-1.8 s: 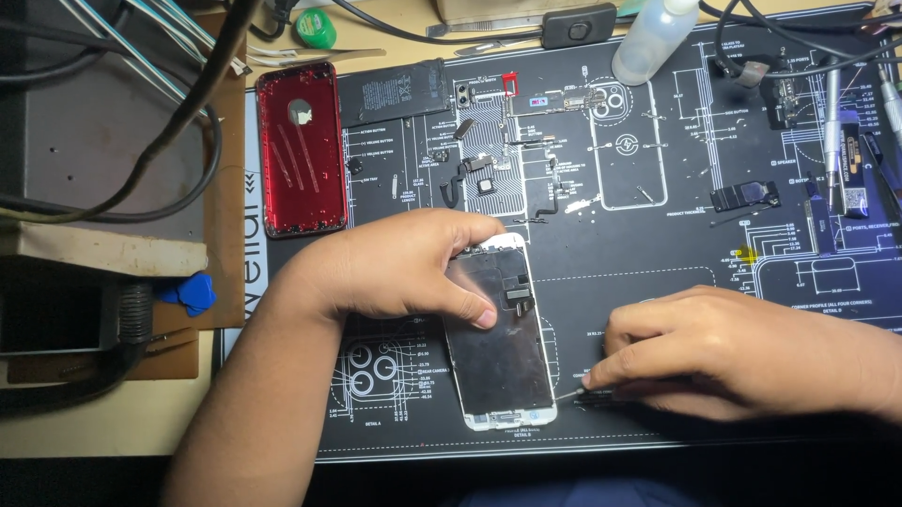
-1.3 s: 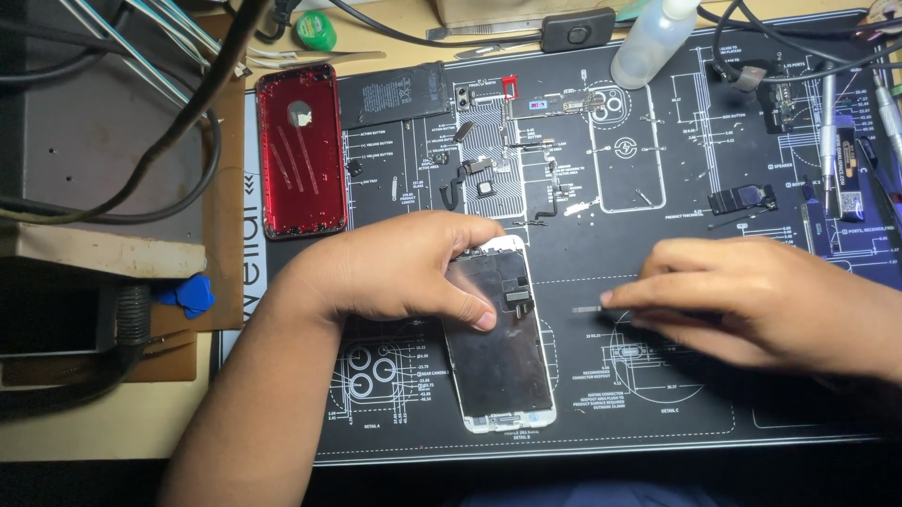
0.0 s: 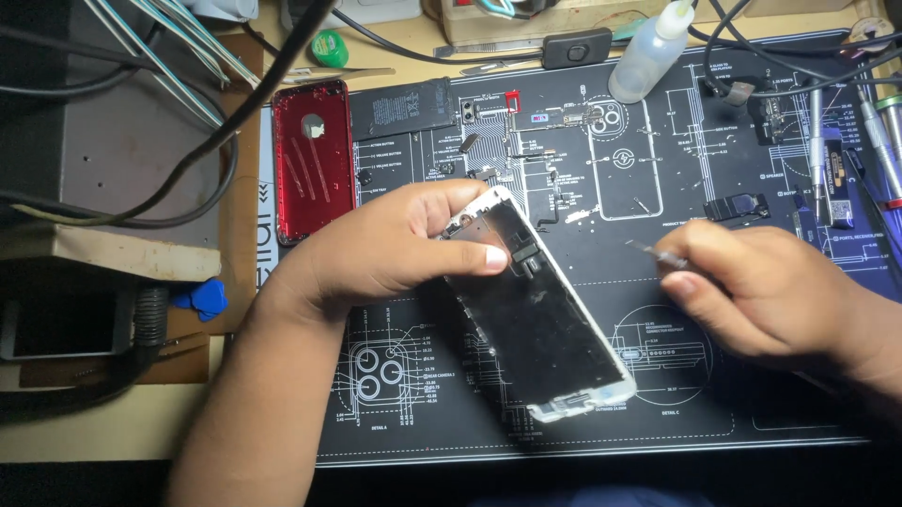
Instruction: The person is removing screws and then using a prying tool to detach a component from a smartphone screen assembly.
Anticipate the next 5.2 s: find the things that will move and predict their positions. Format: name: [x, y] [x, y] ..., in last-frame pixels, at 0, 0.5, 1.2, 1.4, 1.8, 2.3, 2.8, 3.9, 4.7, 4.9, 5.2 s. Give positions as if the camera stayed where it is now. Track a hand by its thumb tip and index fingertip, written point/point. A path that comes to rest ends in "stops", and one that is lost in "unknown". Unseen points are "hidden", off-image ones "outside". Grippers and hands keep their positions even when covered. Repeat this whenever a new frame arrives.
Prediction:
white-framed phone screen assembly: [536, 307] [613, 227] [508, 138] [516, 148] [536, 169] [511, 270] [459, 335] stops
slim silver precision screwdriver: [691, 268] [793, 239] [672, 281] [655, 273] [658, 275] [665, 288] [611, 320] [605, 309] [566, 309] [554, 310] [551, 319]
left hand: [502, 259]/[512, 248] [555, 296]/[584, 215] [558, 220]/[513, 142] [561, 225]/[523, 152] [571, 251]/[536, 175] [495, 327]/[482, 304] [461, 383]/[434, 279] [465, 397]/[410, 260] [447, 387]/[422, 260] [447, 382]/[424, 261] [451, 376]/[428, 257]
right hand: [682, 283]/[669, 273] [711, 298]/[767, 260] [670, 302]/[649, 258] [668, 289]/[633, 248] [667, 291]/[634, 252] [674, 299]/[644, 271] [621, 328]/[586, 308] [612, 320]/[580, 299] [572, 314]/[562, 299] [562, 316]/[552, 299] [560, 322]/[550, 302]

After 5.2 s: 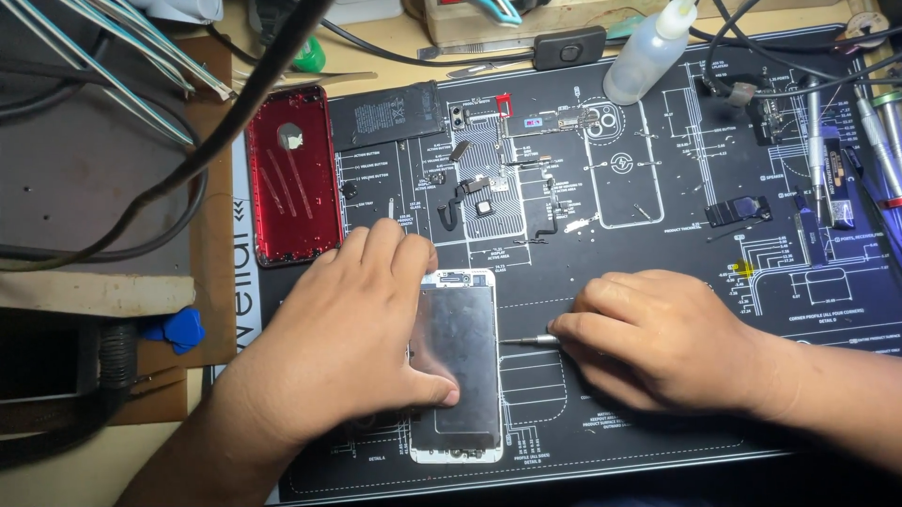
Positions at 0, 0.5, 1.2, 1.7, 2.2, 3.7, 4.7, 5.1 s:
left hand: [453, 403]/[423, 277] [454, 407]/[425, 274] [457, 411]/[425, 278] [459, 409]/[426, 281] [458, 410]/[425, 281] [454, 412]/[421, 284] [451, 415]/[431, 279] [452, 416]/[460, 275]

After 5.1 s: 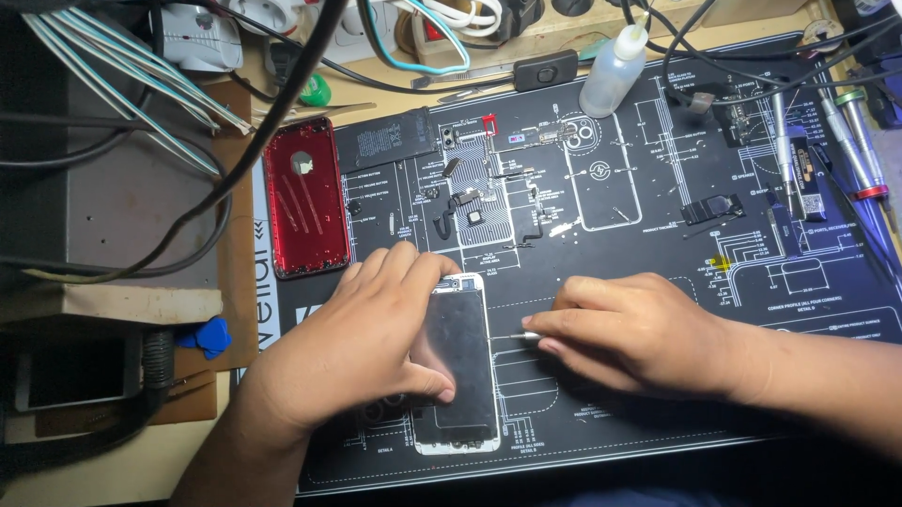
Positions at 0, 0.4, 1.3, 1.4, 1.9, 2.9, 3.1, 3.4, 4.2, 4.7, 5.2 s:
slim silver precision screwdriver: [540, 337] [538, 340] [535, 336] [535, 337] [529, 339] [533, 350] [525, 351] [517, 350] [529, 352] [529, 352] [599, 293]
right hand: [548, 344]/[528, 323] [545, 348]/[528, 332] [541, 345]/[526, 326] [541, 344]/[527, 325] [544, 345]/[527, 328] [539, 357]/[526, 328] [555, 351]/[525, 332] [556, 355]/[522, 338] [541, 359]/[520, 333] [550, 353]/[522, 335] [615, 306]/[574, 278]

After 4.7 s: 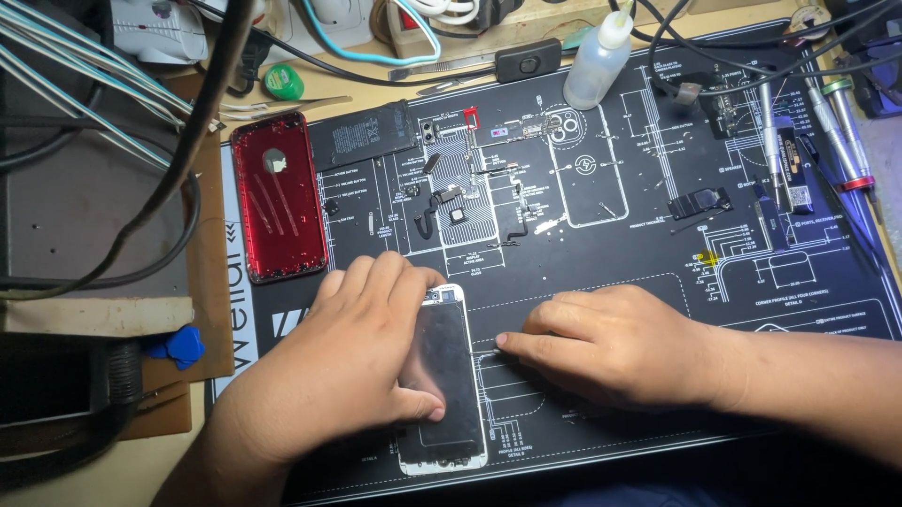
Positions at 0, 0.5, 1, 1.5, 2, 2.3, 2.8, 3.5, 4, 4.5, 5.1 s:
slim silver precision screwdriver: [514, 355] [585, 293] [595, 267] [592, 268] [616, 261] [614, 266] [593, 272] [520, 392] [513, 394] stops
right hand: [536, 356]/[506, 338] [602, 305]/[559, 278] [627, 277]/[570, 248] [631, 278]/[569, 249] [635, 289]/[561, 253] [637, 290]/[557, 254] [625, 300]/[579, 258] [553, 391]/[506, 371] [555, 392]/[501, 376] stops

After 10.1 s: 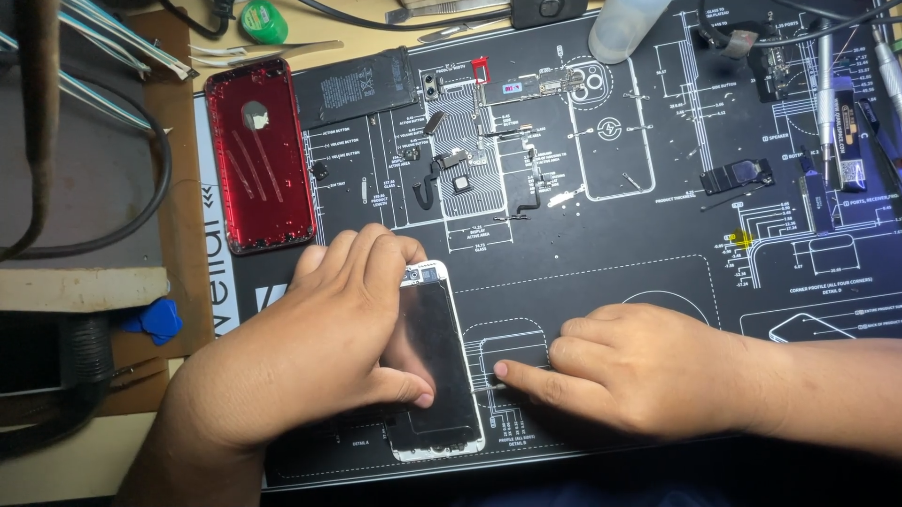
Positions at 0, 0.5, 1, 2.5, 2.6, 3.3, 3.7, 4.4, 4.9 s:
right hand: [554, 376]/[503, 366] [555, 374]/[502, 366] [553, 375]/[502, 367] [544, 397]/[503, 369] [545, 394]/[503, 370] [542, 377]/[501, 371] [549, 384]/[506, 369] [544, 385]/[514, 368] [541, 392]/[516, 368]

